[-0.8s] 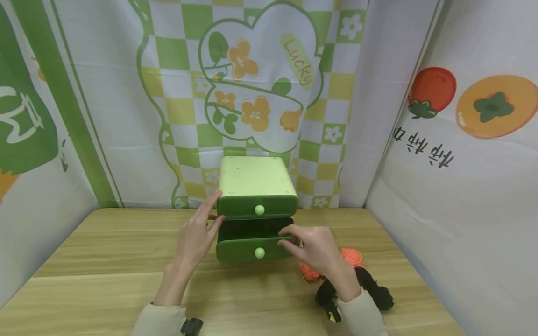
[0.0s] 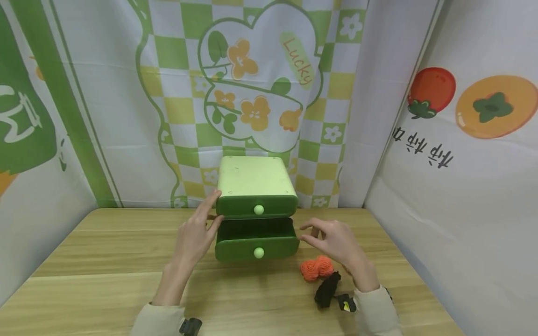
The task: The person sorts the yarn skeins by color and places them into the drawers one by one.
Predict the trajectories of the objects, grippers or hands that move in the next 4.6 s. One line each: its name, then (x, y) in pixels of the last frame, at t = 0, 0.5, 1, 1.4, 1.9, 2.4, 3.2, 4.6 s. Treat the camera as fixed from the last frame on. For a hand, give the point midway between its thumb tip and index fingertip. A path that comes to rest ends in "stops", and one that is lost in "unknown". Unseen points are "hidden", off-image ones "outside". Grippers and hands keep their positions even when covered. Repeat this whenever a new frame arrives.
orange yarn skein: (317, 269) (317, 269) (317, 269) (317, 269) (316, 269) (316, 270) (315, 266) (307, 222)
right hand: (293, 233) (295, 240) (297, 249) (300, 258) (303, 266) (304, 267) (301, 262) (301, 222)

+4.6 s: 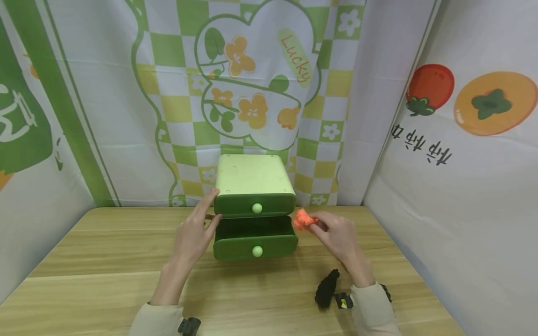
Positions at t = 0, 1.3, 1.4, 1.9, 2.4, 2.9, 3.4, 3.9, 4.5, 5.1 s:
orange yarn skein: (305, 220) (280, 223) (279, 224) (274, 225) (257, 232) stops
right hand: (300, 220) (274, 223) (272, 224) (268, 224) (270, 224) (280, 221) (294, 218) (307, 223) (318, 229) (326, 240)

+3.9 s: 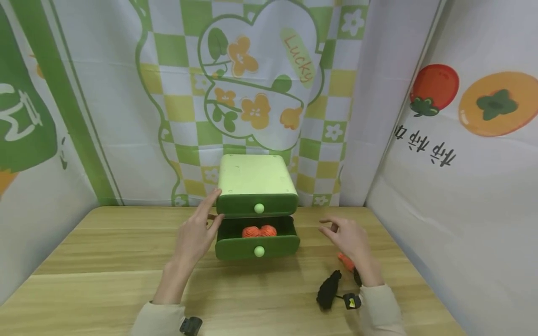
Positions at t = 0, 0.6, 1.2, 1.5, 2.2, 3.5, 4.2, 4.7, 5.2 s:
orange yarn skein: (347, 260) (347, 260) (347, 260) (347, 260) (351, 257) (352, 259) (345, 245) (337, 232) (325, 221)
right hand: (310, 223) (320, 230) (328, 241) (332, 243) (340, 251) (342, 252) (335, 239) (329, 228) (318, 220)

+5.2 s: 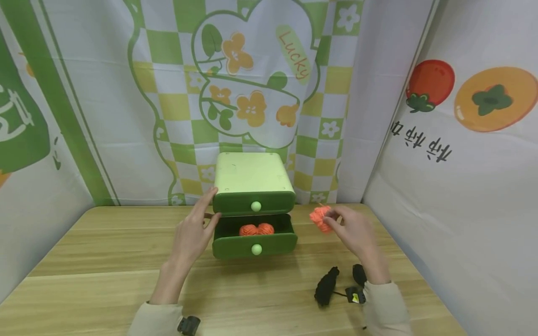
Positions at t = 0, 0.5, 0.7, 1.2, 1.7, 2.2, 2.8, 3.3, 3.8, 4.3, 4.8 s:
orange yarn skein: (322, 218) (305, 214) (298, 213) (287, 216) (281, 219) (278, 224) stops
right hand: (315, 218) (301, 216) (293, 216) (282, 219) (279, 220) (279, 220) (262, 235) (253, 247) (252, 248) (253, 241) (252, 237)

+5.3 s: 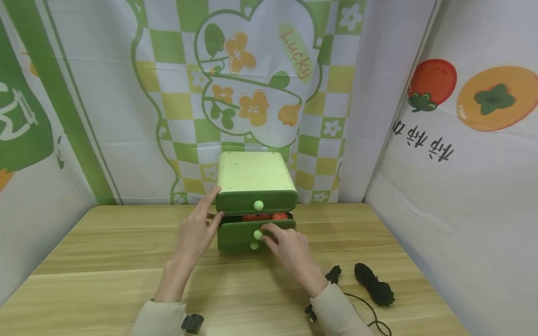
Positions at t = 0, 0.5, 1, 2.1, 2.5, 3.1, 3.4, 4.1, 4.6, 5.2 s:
green bottom drawer: (254, 246) (254, 246) (254, 246) (254, 246) (253, 243) (253, 243) (253, 243) (253, 248) (254, 253) (254, 258)
right hand: (253, 232) (252, 227) (252, 226) (251, 242) (249, 242) (247, 242) (248, 242) (247, 251) (249, 258) (252, 267)

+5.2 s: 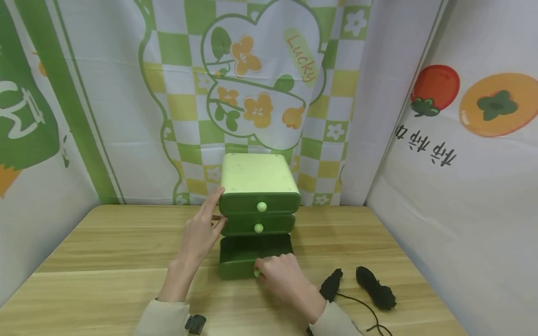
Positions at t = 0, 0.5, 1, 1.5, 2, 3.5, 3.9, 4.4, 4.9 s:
black yarn skein with loose strand: (330, 287) (330, 287) (330, 287) (330, 287) (330, 287) (330, 289) (321, 280) (314, 268) (313, 260)
right hand: (254, 268) (261, 260) (279, 251) (294, 250) (307, 256) (324, 279) (317, 273) (312, 261) (310, 254)

